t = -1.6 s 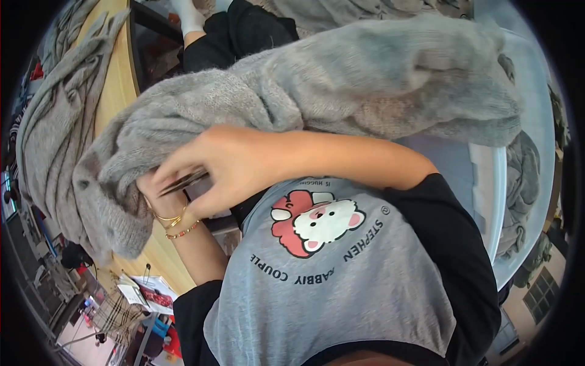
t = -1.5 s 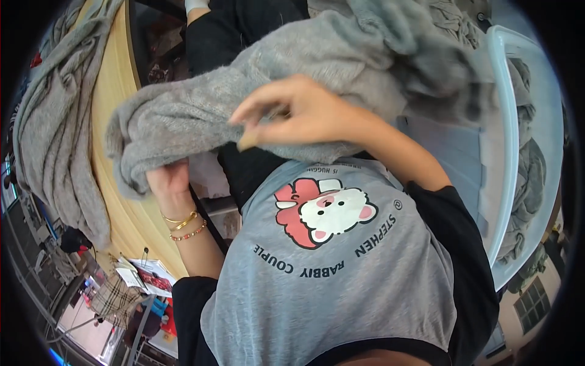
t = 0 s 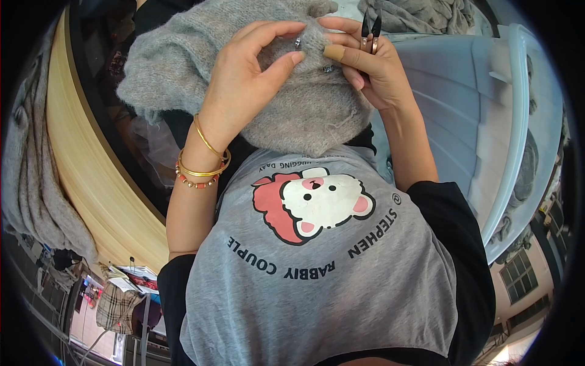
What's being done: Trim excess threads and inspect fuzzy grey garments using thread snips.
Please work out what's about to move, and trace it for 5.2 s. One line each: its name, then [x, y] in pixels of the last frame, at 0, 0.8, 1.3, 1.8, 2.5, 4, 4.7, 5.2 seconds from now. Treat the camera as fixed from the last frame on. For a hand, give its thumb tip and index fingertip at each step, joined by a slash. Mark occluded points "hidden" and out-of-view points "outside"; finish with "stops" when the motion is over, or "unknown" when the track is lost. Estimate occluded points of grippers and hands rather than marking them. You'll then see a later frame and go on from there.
black metal thread snips: [370, 32] [363, 26] [323, 25] [321, 35] [325, 31] [283, 35] [300, 49] [331, 85]
fuzzy grey cardigan with jewel buttons: [270, 82] [257, 87] [247, 86] [246, 85] [243, 82] [230, 86] [240, 85] [253, 78]
left hand: [297, 56]/[301, 32] [312, 50]/[302, 27] [223, 48]/[208, 35] [249, 50]/[231, 52] [238, 52]/[234, 50] [222, 18]/[231, 20] [230, 28]/[238, 26] [256, 58]/[256, 44]
right hand: [335, 50]/[323, 27] [347, 61]/[337, 29] [295, 42]/[290, 24] [297, 49]/[287, 37] [308, 39]/[297, 25] [287, 43]/[267, 18] [307, 56]/[289, 33] [324, 100]/[311, 72]

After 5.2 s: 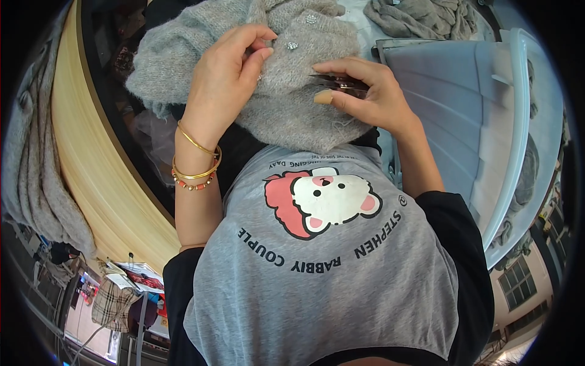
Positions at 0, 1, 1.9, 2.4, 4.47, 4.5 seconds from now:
black metal thread snips: [340, 83] [342, 88] [329, 55] [324, 65] [314, 71] [316, 70]
fuzzy grey cardigan with jewel buttons: [265, 73] [271, 80] [267, 84] [266, 86] [266, 65] [267, 66]
left hand: [269, 53]/[270, 40] [294, 58]/[296, 50] [285, 27]/[285, 31] [275, 24]/[277, 29] [314, 19]/[309, 17] [314, 16]/[310, 15]
right hand: [333, 98]/[321, 71] [333, 100]/[320, 78] [321, 64]/[309, 41] [320, 76]/[307, 54] [312, 84]/[305, 62] [314, 82]/[306, 61]

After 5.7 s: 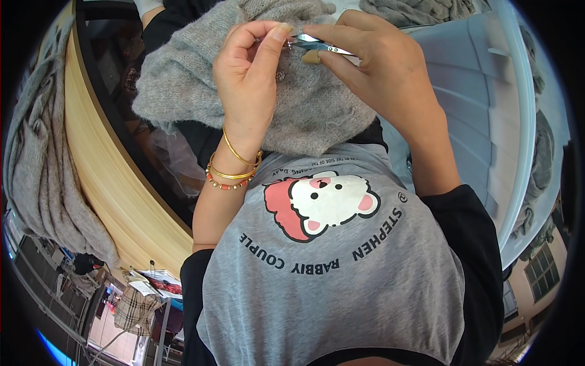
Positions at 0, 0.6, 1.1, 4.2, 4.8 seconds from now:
black metal thread snips: [324, 48] [314, 51] [316, 46] [506, 142] [546, 162]
fuzzy grey cardigan with jewel buttons: [265, 82] [267, 81] [266, 81] [58, 197] [58, 197]
fuzzy grey cardigan with jewel buttons: hidden hidden hidden [497, 110] [517, 121]
right hand: [328, 57]/[316, 27] [330, 63]/[324, 42] [328, 56]/[321, 35] [496, 143]/[518, 137] [542, 148]/[538, 139]

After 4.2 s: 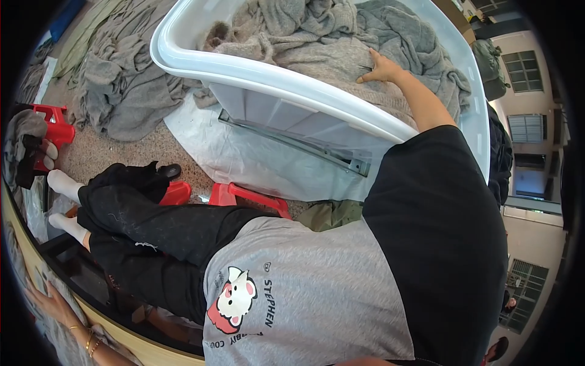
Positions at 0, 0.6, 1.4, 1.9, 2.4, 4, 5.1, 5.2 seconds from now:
black metal thread snips: [367, 68] [396, 30] hidden hidden hidden [131, 147] [103, 253] [102, 255]
fuzzy grey cardigan with jewel buttons: [334, 59] [340, 47] [372, 7] outside [106, 226] [159, 252] [152, 274] [149, 278]
right hand: [361, 81]/[371, 49] [377, 29]/[369, 28] unknown

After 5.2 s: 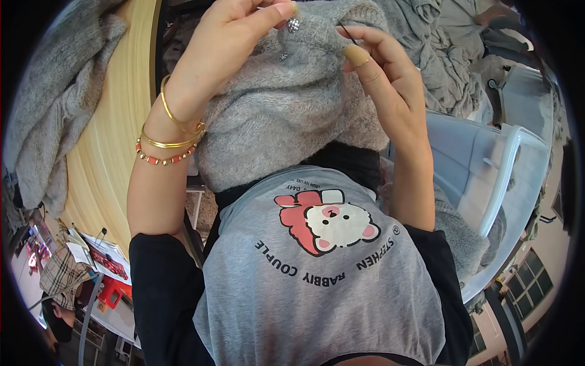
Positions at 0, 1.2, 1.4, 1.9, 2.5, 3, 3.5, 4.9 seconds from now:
black metal thread snips: [352, 38] [343, 61] [339, 62] [366, 85] [382, 84] [380, 86] [380, 92] [424, 69]
fuzzy grey cardigan with jewel buttons: [292, 105] [312, 104] [309, 105] [283, 99] [282, 114] [303, 130] [315, 135] [308, 110]
left hand: [294, 5]/[297, 13] [333, 32]/[338, 31] [336, 37]/[339, 36] [360, 70]/[350, 68] [378, 79]/[370, 69] [363, 65]/[370, 60] [341, 86]/[352, 84] [341, 34]/[348, 31]
right hand: [349, 56]/[344, 31] [358, 74]/[341, 55] [355, 76]/[340, 59] [367, 91]/[354, 80] [384, 91]/[372, 82] [365, 102]/[362, 66] [367, 101]/[362, 67] [397, 68]/[412, 94]

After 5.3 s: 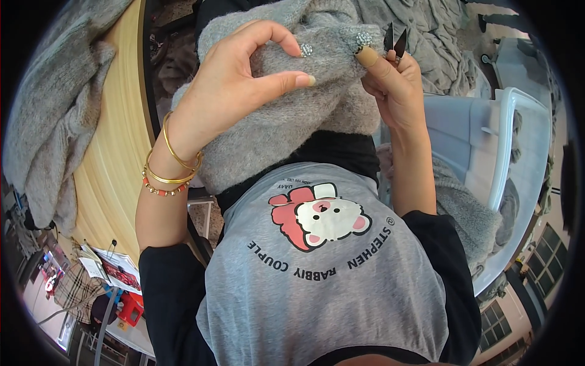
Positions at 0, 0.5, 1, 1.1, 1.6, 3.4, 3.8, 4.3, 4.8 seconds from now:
black metal thread snips: [395, 46] [397, 49] [373, 52] [376, 56] [332, 62] [391, 64] [396, 63] [340, 69] [326, 58]
fuzzy grey cardigan with jewel buttons: [288, 101] [286, 104] [279, 107] [284, 103] [276, 108] [285, 94] [282, 95] [279, 104] [278, 106]
left hand: [307, 83]/[292, 57] [293, 65]/[290, 56] [264, 36]/[281, 39] [275, 24]/[287, 29] [285, 24]/[291, 31] [273, 49]/[278, 38] [266, 33]/[269, 19] [273, 17]/[272, 27] [283, 26]/[277, 28]
right hand: [364, 56]/[372, 65] [363, 60]/[363, 58] [351, 58]/[355, 51] [353, 57]/[355, 32] [319, 73]/[310, 42] [364, 67]/[364, 54] [372, 63]/[372, 54] [323, 78]/[321, 43] [314, 71]/[306, 42]

